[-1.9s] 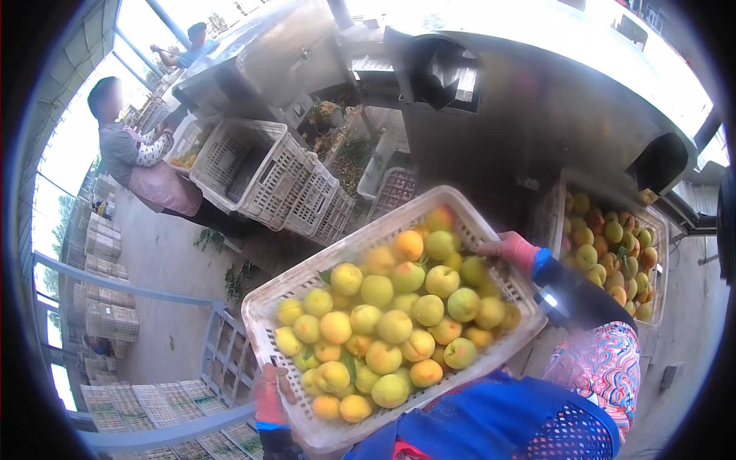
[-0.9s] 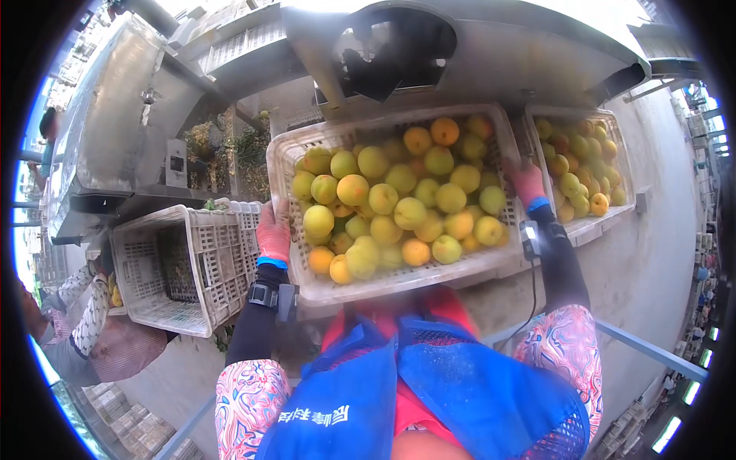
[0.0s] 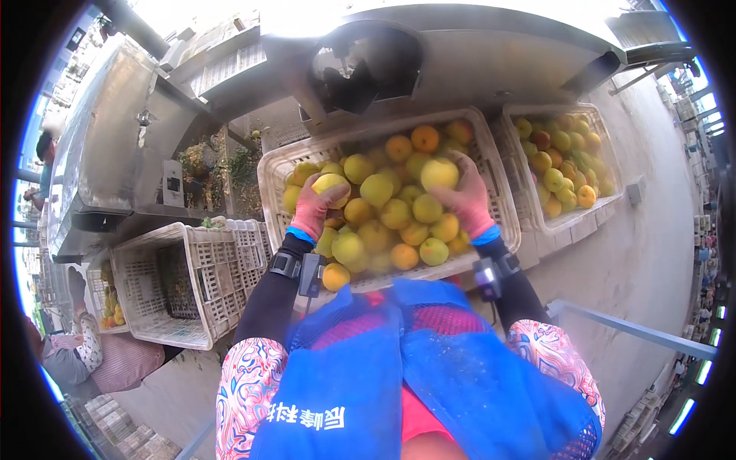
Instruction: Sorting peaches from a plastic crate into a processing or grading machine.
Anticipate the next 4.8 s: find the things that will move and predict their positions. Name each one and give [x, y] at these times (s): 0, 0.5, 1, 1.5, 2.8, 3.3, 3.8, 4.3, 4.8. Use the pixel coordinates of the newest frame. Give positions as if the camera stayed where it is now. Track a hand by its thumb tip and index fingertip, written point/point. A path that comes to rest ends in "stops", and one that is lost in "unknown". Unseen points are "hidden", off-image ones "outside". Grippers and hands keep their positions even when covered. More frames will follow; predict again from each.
yellow-green peach: [439, 175] [375, 182] [365, 106] hidden hidden hidden hidden hidden hidden
yellow peach: [331, 190] [328, 189] [327, 165] [347, 148] hidden hidden hidden hidden hidden
yellow peach: [376, 190] [376, 190] [376, 190] [376, 190] [376, 190] [372, 165] [363, 173] [380, 122] hidden
yellow-green peach: hidden hidden hidden hidden hidden [325, 178] [304, 153] [322, 151] [322, 146]
left hand: [350, 190]/[341, 177] [289, 179]/[339, 162] [293, 151]/[335, 147] [324, 119]/[355, 125] [349, 209]/[350, 177] [341, 188]/[319, 167] [274, 155]/[319, 133] [306, 152]/[325, 136] [294, 142]/[327, 136]
right hand: [434, 187]/[446, 155] [357, 207]/[388, 153] [350, 121]/[381, 80] [329, 169]/[349, 121] [350, 67]/[373, 46] [349, 173]/[353, 141] [330, 189]/[351, 126] [343, 113]/[385, 78] [354, 87]/[374, 60]

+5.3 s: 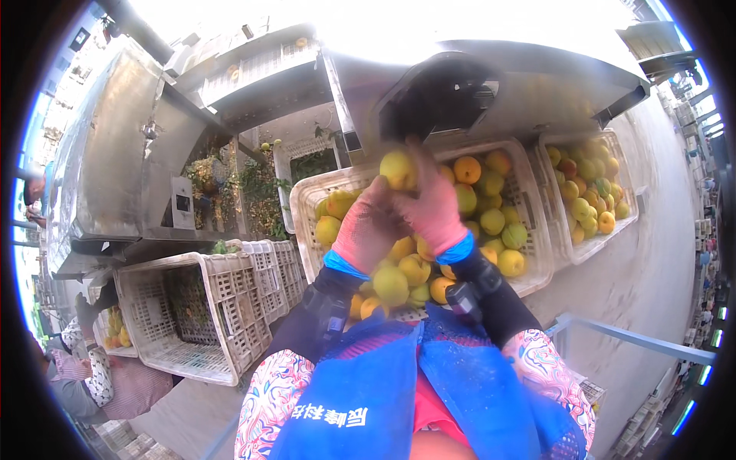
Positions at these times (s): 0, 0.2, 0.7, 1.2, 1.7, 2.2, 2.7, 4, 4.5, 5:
yellow-green peach: [398, 170] [410, 149] hidden hidden hidden hidden hidden hidden hidden hidden
green peach: hidden hidden hidden [413, 214] [410, 163] hidden hidden hidden hidden hidden
large yellow-green peach: [390, 285] [390, 285] [393, 298] [370, 225] [366, 197] [369, 184] [396, 181] hidden hidden hidden
yellow-green peach: hidden hidden hidden hidden hidden hidden hidden [387, 202] [396, 176] hidden
left hand: [377, 183]/[403, 182] [392, 212]/[395, 204] [393, 314]/[407, 276] [334, 212]/[388, 206] [331, 189]/[378, 174] [367, 181]/[380, 172] [408, 197]/[377, 153] [380, 191]/[389, 197] [377, 190]/[403, 186] [376, 286]/[388, 263]
right hand: [388, 191]/[412, 138] [400, 168]/[424, 121] [411, 211]/[423, 187] [418, 227]/[417, 187] [398, 182]/[431, 134] [380, 180]/[400, 126] [386, 200]/[413, 148] [393, 223]/[402, 184] [390, 199]/[417, 148] [412, 195]/[417, 153]

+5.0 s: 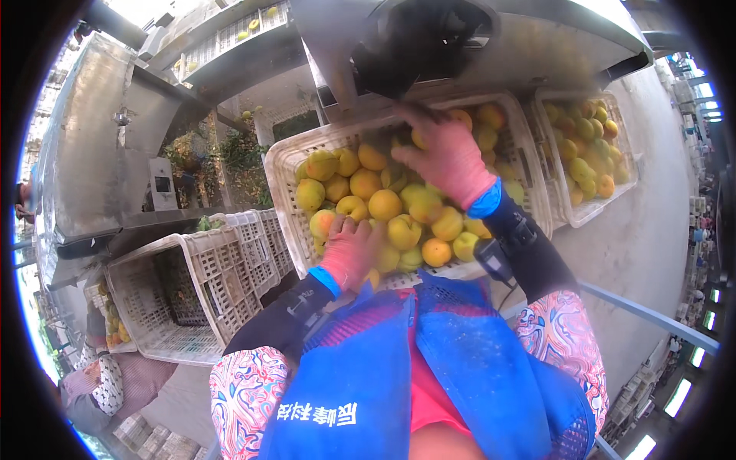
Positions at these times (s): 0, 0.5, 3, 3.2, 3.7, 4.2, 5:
large yellow peach: [366, 184] hidden [389, 191] [376, 172] [347, 140] [351, 133] hidden
green peach: hidden hidden hidden [418, 176] [402, 119] hidden hidden
left hand: [365, 248]/[377, 223] [394, 177]/[406, 170] [389, 201]/[384, 178] [350, 171]/[387, 158] [313, 149]/[356, 119] [341, 134]/[371, 122] [397, 216]/[397, 193]
right hand: [400, 149]/[403, 102] [404, 213]/[426, 151] [434, 182]/[426, 160] [418, 190]/[410, 142] [386, 145]/[421, 85] [355, 123]/[377, 61] [376, 66]/[407, 24]

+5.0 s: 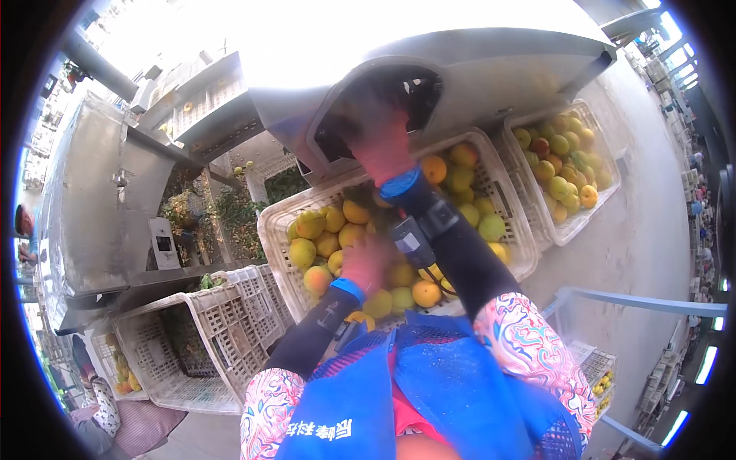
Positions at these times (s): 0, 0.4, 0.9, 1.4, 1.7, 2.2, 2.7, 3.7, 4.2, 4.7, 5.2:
yellow blushed peach: hidden [379, 226] [335, 219] [342, 206] [336, 210] hidden hidden hidden hidden hidden hidden
orange peach: hidden hidden [432, 171] [432, 171] [432, 171] [432, 171] [434, 168] [363, 154] hidden hidden hidden
yellow peach: hidden hidden hidden hidden hidden hidden hidden [321, 203] [349, 190] [366, 163] hidden
left hand: [383, 265]/[381, 244] [379, 226]/[381, 211] [293, 221]/[343, 192] [306, 208]/[339, 183] [325, 207]/[342, 184] [361, 262]/[359, 234] [349, 269]/[349, 247] [297, 217]/[323, 184] [309, 196]/[349, 176] [346, 183]/[372, 174] [369, 240]/[358, 223]
right hand: [341, 132]/[363, 87] [412, 209]/[439, 185] [374, 227]/[395, 173] [348, 136]/[364, 99] [331, 235]/[338, 162] [342, 145]/[360, 105] [422, 179]/[436, 149] [363, 163]/[369, 121] [335, 210]/[353, 151] [355, 188]/[380, 135] [383, 155]/[389, 119]

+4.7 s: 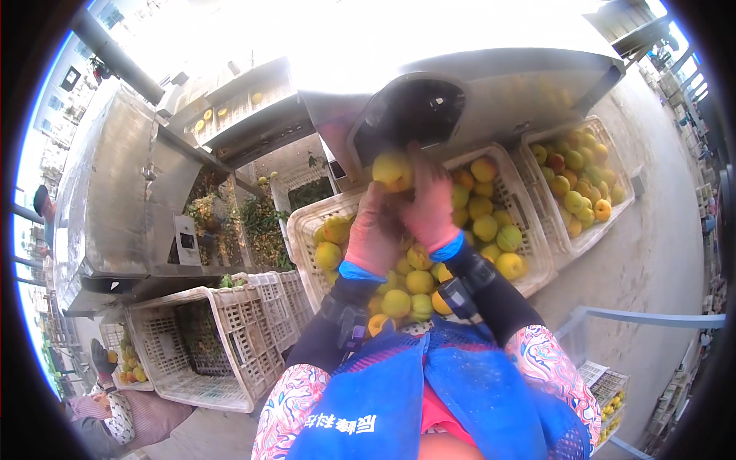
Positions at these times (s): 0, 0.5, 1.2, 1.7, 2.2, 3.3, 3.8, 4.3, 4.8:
left hand: [374, 188]/[398, 181] [392, 248]/[382, 232] [404, 212]/[398, 186] [361, 224]/[337, 209] [338, 232]/[329, 218] [360, 206]/[358, 187] [338, 202]/[349, 181] [394, 239]/[384, 220] [404, 244]/[393, 228]
right hand: [383, 193]/[408, 145] [409, 165]/[415, 131] [391, 206]/[409, 166] [392, 146]/[390, 134] [400, 216]/[403, 198] [383, 191]/[404, 141] [368, 182]/[382, 140] [377, 151]/[398, 118] [434, 215]/[440, 186]

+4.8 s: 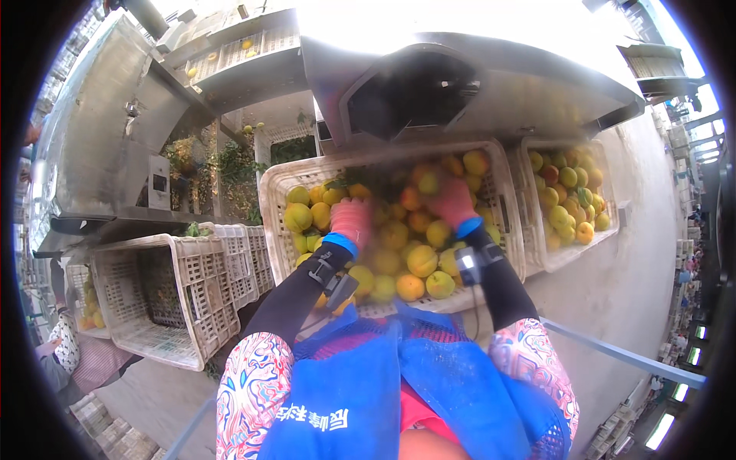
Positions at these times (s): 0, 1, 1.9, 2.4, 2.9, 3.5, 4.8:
yellow-green peach: hidden [293, 203] [338, 199] [341, 179] hidden hidden hidden
left hand: [375, 221]/[367, 202] [313, 230]/[305, 216] [328, 200]/[339, 175] [320, 179]/[336, 160] [361, 215]/[355, 195] [357, 218]/[352, 208] [302, 168]/[339, 148]
right hand: [411, 198]/[423, 169] [369, 164]/[381, 136] [370, 145]/[376, 106] [342, 187]/[364, 129] [369, 121]/[388, 92] [403, 213]/[402, 193] [363, 126]/[378, 96]

